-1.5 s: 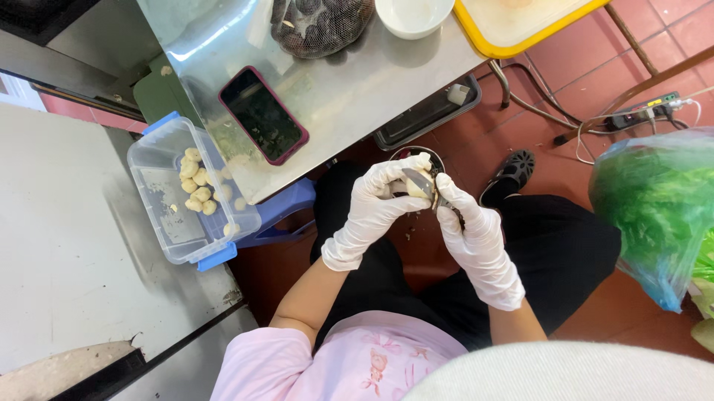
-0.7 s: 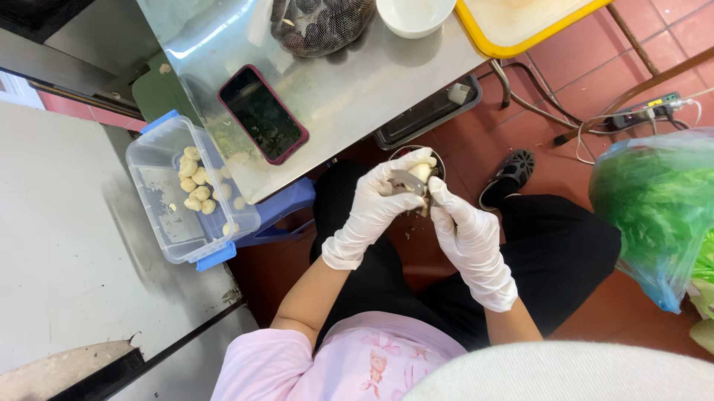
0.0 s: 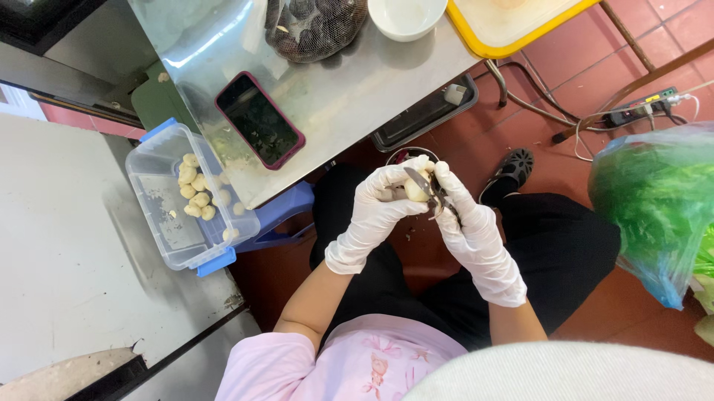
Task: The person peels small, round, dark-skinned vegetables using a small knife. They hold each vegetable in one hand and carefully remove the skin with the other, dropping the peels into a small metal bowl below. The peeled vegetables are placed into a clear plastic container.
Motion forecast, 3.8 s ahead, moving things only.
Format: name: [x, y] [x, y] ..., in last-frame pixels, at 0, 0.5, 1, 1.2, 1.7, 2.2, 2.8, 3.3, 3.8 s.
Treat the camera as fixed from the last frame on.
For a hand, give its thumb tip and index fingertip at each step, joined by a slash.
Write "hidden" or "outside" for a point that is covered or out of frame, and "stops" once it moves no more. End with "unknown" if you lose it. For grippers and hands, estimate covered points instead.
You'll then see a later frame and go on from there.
small paring knife: [432, 192] [440, 192] [455, 177] [432, 209] [434, 206] [435, 200] [466, 187] [438, 202] [439, 196]
left hand: [422, 205]/[417, 168] [415, 211]/[425, 172] [411, 194]/[410, 154] [426, 202]/[416, 163] [427, 215]/[419, 177] [425, 213]/[427, 174] [415, 198]/[427, 156] [429, 195]/[418, 171] [430, 191]/[420, 178]
right hand: [438, 206]/[443, 166] [444, 205]/[442, 183] [462, 204]/[465, 170] [438, 222]/[443, 187] [438, 218]/[443, 192] [440, 216]/[443, 187] [473, 207]/[459, 184] [440, 216]/[449, 178] [441, 207]/[450, 177]

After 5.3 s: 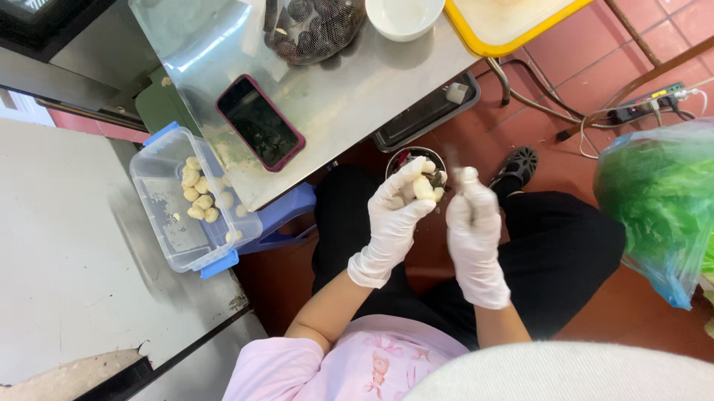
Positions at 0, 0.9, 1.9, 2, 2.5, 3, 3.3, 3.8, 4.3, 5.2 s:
small paring knife: [460, 176] [436, 198] [440, 199] [439, 199] [440, 190] [441, 191] [440, 184] [435, 193] [427, 188] [430, 201]
mostly peeled white water chestnut: [423, 188] [419, 188] [402, 178] [402, 176] [403, 166] [404, 169] [405, 166] [415, 176] [409, 174] [414, 189]
left hand: [433, 199]/[423, 161] [416, 193]/[426, 157] [409, 194]/[399, 158] [407, 190]/[401, 155] [408, 177]/[404, 143] [407, 184]/[404, 149] [409, 171]/[407, 143] [415, 185]/[419, 155] [412, 187]/[412, 153] [421, 206]/[415, 169]
right hand: [458, 195]/[467, 175] [443, 212]/[447, 190] [463, 223]/[453, 192] [462, 222]/[452, 193] [466, 218]/[456, 186] [461, 214]/[452, 184] [459, 211]/[455, 178] [449, 212]/[449, 175] [441, 201]/[436, 174] [437, 216]/[440, 179]

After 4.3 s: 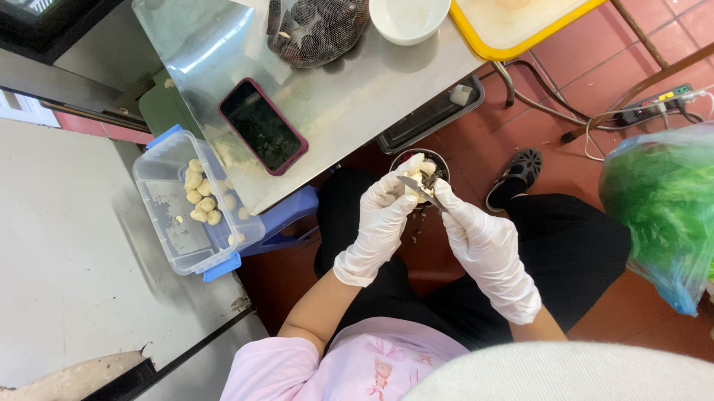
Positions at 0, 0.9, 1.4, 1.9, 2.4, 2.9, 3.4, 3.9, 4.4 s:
small paring knife: [431, 198] [434, 211] [441, 205] [437, 210] [432, 201] [439, 189] [431, 195] [447, 184] [433, 203]
mostly peeled white water chestnut: [413, 184] [418, 198] [424, 201] [419, 198] [421, 195] [420, 193] [420, 191] [424, 191] [419, 194]
left hand: [416, 197]/[416, 163] [425, 216]/[419, 178] [430, 216]/[427, 176] [423, 217]/[424, 177] [428, 213]/[428, 174] [423, 206]/[423, 169] [425, 205]/[425, 171] [419, 200]/[423, 164] [421, 207]/[417, 177]
right hand: [446, 212]/[440, 184] [441, 226]/[444, 189] [444, 218]/[448, 195] [449, 229]/[453, 189] [444, 216]/[447, 188] [446, 211]/[438, 184] [439, 207]/[446, 186] [457, 211]/[443, 188] [436, 218]/[449, 185]

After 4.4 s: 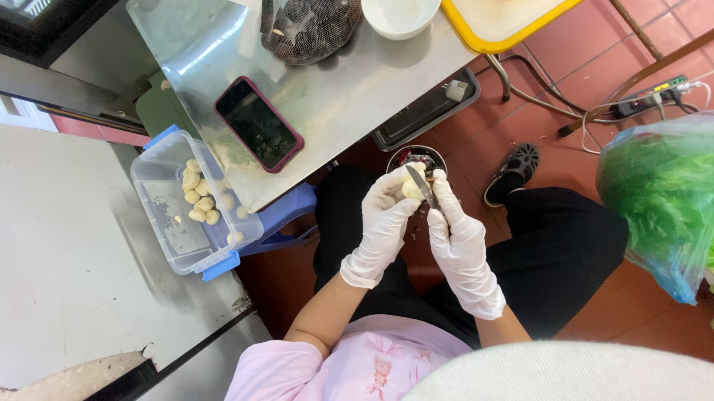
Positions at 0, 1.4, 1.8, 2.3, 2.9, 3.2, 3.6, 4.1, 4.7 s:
small paring knife: [428, 195] [485, 162] [505, 150] [429, 154] [416, 163] [434, 160] [481, 152] [430, 214] [427, 213]
mostly peeled white water chestnut: [414, 187] [252, 115] [235, 62] hidden hidden hidden hidden hidden hidden
dark-skinned water chestnut: hidden hidden hidden hidden hidden outside [399, 153] [415, 194] [411, 204]
left hand: [417, 199]/[412, 170] [263, 121]/[244, 92] [238, 56]/[235, 46] outside outside outside [396, 172]/[399, 125] [414, 211]/[415, 170] [414, 222]/[405, 186]
right hand: [431, 211]/[443, 176] [476, 195]/[504, 153] [470, 173]/[498, 139] [432, 175]/[448, 139] [421, 184]/[432, 150] [434, 183]/[451, 147] [471, 198]/[482, 155] [438, 240]/[439, 197] [437, 235]/[437, 194]

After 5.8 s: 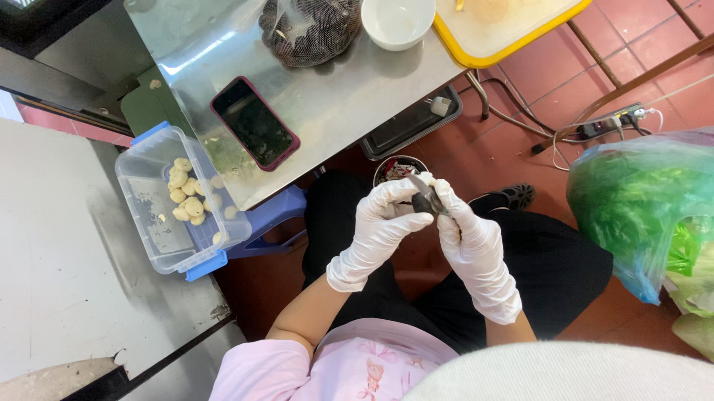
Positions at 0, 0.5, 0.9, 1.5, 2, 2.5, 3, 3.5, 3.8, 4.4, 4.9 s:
small paring knife: [433, 198] [439, 187] [423, 174] [413, 198] [425, 184] [409, 189] [415, 190] [421, 191] [423, 189] [415, 188] [430, 182]
dark-skinned water chestnut: [425, 203] [403, 190] [399, 185] [403, 192] [409, 191] [397, 180] [402, 190] [406, 189] [403, 190] [407, 198] [398, 186]
left hand: [424, 221]/[419, 188] [396, 200]/[405, 163] [401, 204]/[390, 165] [404, 210]/[398, 177] [404, 205]/[406, 170] [404, 198]/[394, 159] [402, 205]/[400, 172] [400, 201]/[411, 168] [395, 202]/[405, 166] [402, 212]/[402, 178] [383, 191]/[403, 162]
right hand: [439, 215]/[443, 185] [443, 216]/[441, 183] [426, 191]/[425, 161] [420, 213]/[423, 178] [429, 204]/[426, 183] [417, 208]/[421, 173] [420, 206]/[421, 178] [425, 205]/[422, 181] [427, 213]/[426, 179] [421, 206]/[425, 179] [437, 208]/[427, 187]

